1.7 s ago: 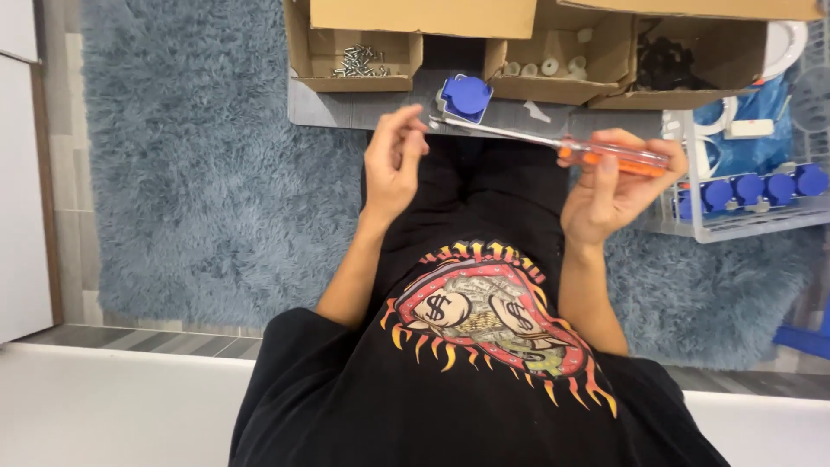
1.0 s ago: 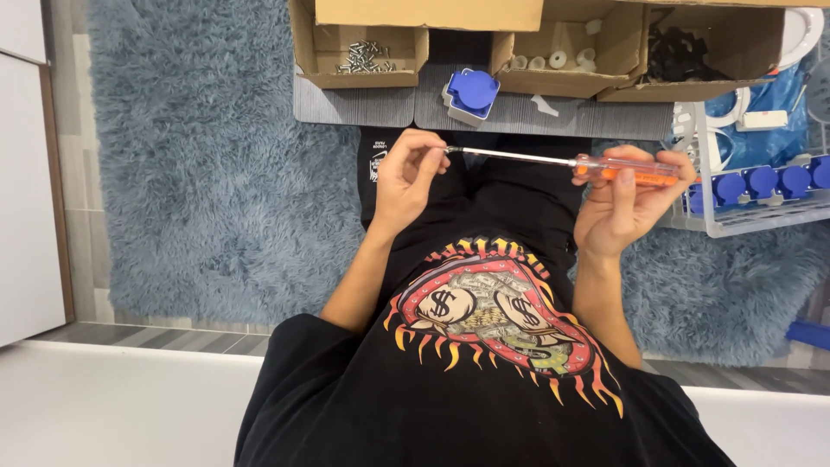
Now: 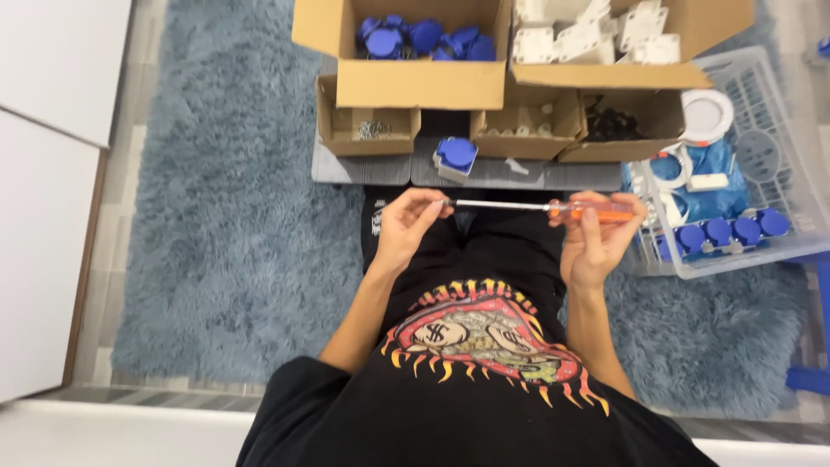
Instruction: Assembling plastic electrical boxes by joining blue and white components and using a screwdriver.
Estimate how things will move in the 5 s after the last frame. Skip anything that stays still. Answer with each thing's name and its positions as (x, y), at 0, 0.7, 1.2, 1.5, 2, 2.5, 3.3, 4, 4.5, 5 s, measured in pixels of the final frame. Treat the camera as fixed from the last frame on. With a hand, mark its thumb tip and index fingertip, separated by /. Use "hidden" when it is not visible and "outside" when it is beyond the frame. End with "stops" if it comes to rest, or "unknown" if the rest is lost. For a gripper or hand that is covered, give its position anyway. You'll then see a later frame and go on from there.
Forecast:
orange-handled screwdriver: (552, 209) (555, 213) (575, 208) (567, 192) (561, 165) (536, 147) (509, 139) (500, 143) (507, 140) (500, 147)
white electrical box with blue cap: (455, 157) (455, 157) (455, 157) (452, 157) (453, 165) (459, 175) (462, 173) stops
small silver screw: (449, 202) (454, 220) (467, 230) (477, 226) (490, 195) (483, 180) (477, 184) stops
left hand: (439, 205)/(441, 196) (445, 224)/(448, 215) (449, 201)/(446, 184) (465, 175)/(439, 143) (467, 179)/(447, 144) (469, 193)/(454, 156) (468, 191)/(462, 149) (466, 191)/(462, 144) stops
right hand: (593, 209)/(621, 197) (591, 207)/(624, 193) (607, 197)/(673, 162) (587, 174)/(649, 141) (577, 147)/(633, 110) (545, 130)/(580, 108) (502, 132)/(532, 98) (509, 143)/(503, 80) (482, 131)/(515, 85) (517, 147)/(495, 78)

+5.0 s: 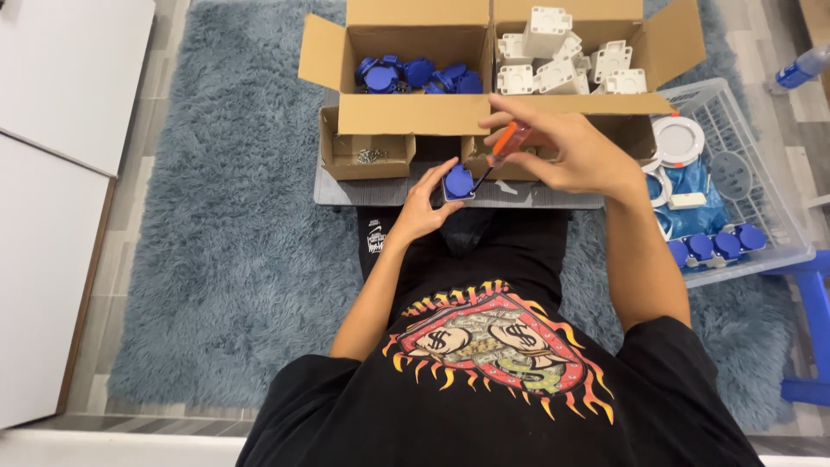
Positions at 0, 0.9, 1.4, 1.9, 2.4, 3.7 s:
right hand: (510, 157)/(488, 96) (515, 145)/(484, 101) (484, 150)/(489, 107) (497, 165)/(475, 111) (475, 154)/(476, 112) unknown

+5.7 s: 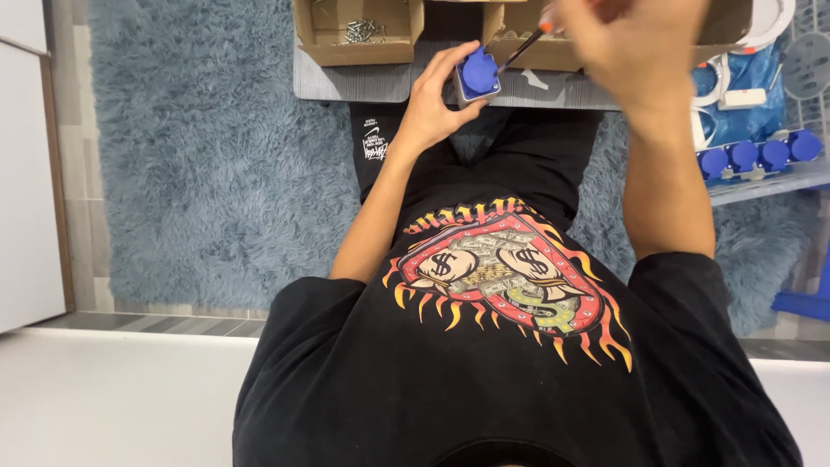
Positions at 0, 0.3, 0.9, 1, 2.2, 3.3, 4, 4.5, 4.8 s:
orange-handled screwdriver: hidden outside outside (412, 2) (583, 60) (542, 115) (600, 94) stops
white electrical box with blue cap: (477, 77) (479, 76) (467, 80) (466, 84) (464, 60) stops
small silver screw: hidden hidden hidden hidden (445, 48) hidden (463, 90) (466, 84) (467, 82)
left hand: (484, 101)/(478, 45) (489, 99)/(471, 48) (500, 98)/(455, 56) (500, 97)/(455, 57) (434, 66)/(426, 38) (463, 81)/(464, 76) (454, 88)/(459, 74) stops

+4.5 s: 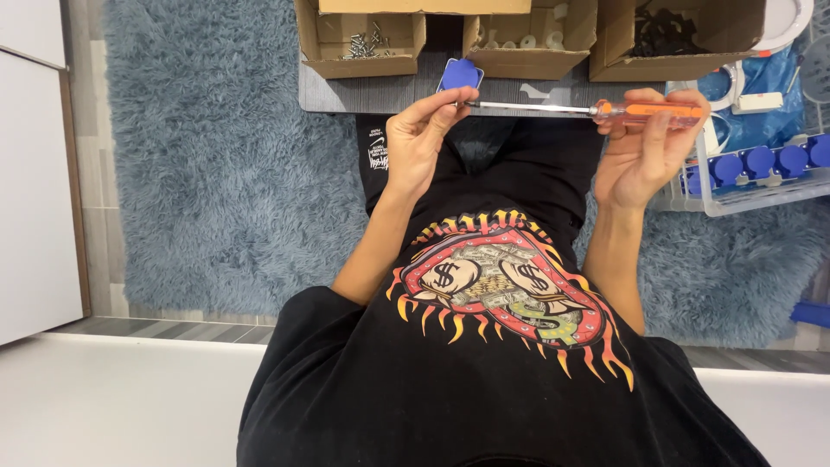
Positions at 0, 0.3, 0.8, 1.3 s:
right hand: (664, 109)/(671, 103) (661, 110)/(666, 106) (643, 111)/(652, 106) (635, 105)/(664, 97)

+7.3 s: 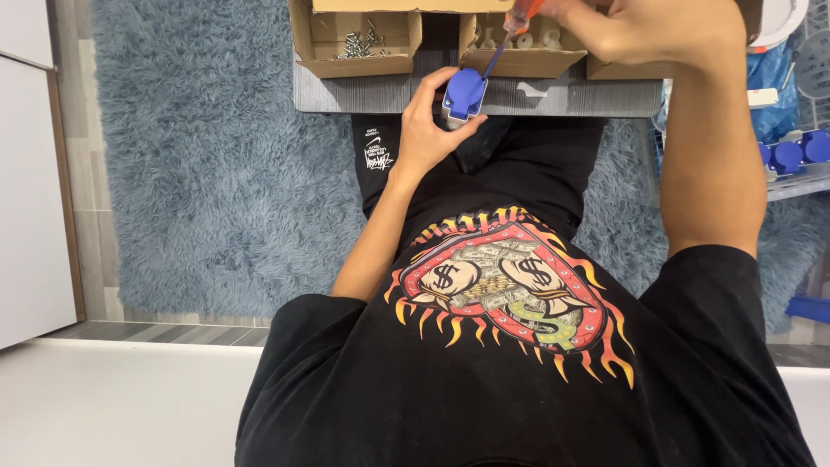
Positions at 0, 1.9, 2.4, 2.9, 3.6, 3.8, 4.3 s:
orange-handled screwdriver: hidden (506, 19) (488, 11) (466, 1) (420, 15) (461, 18) (549, 89)
small silver screw: hidden hidden hidden hidden hidden (367, 16) (412, 76)
left hand: (484, 116)/(456, 72) (484, 116)/(456, 73) (484, 117)/(455, 73) (490, 125)/(454, 73) (486, 129)/(452, 75) (492, 126)/(447, 74) (412, 105)/(406, 75)

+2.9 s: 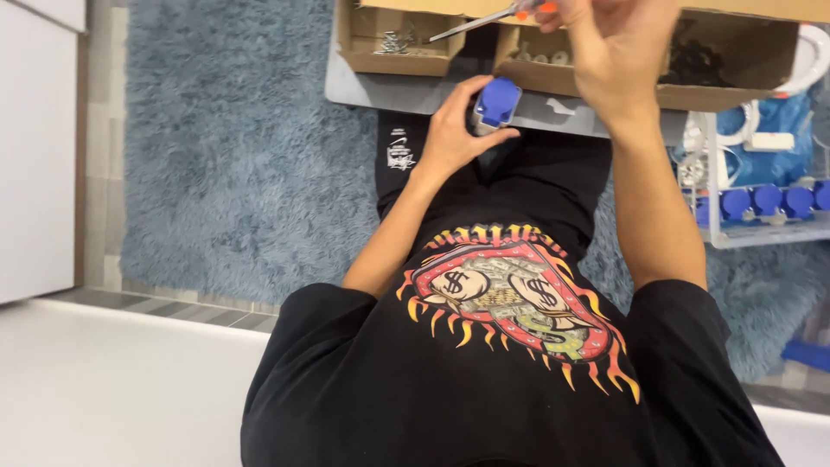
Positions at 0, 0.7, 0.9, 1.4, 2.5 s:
orange-handled screwdriver: (521, 9) (469, 19) (512, 25) (586, 105) (631, 108)
small silver screw: hidden hidden (422, 13) (453, 76) (493, 123)
left hand: (517, 135)/(489, 80) (513, 139)/(487, 82) (519, 136)/(483, 81) (448, 105)/(445, 76) (487, 130)/(488, 124)
right hand: outside (483, 30)/(503, 5) (542, 32)/(577, 17) (645, 115)/(673, 113) (701, 91)/(772, 63)

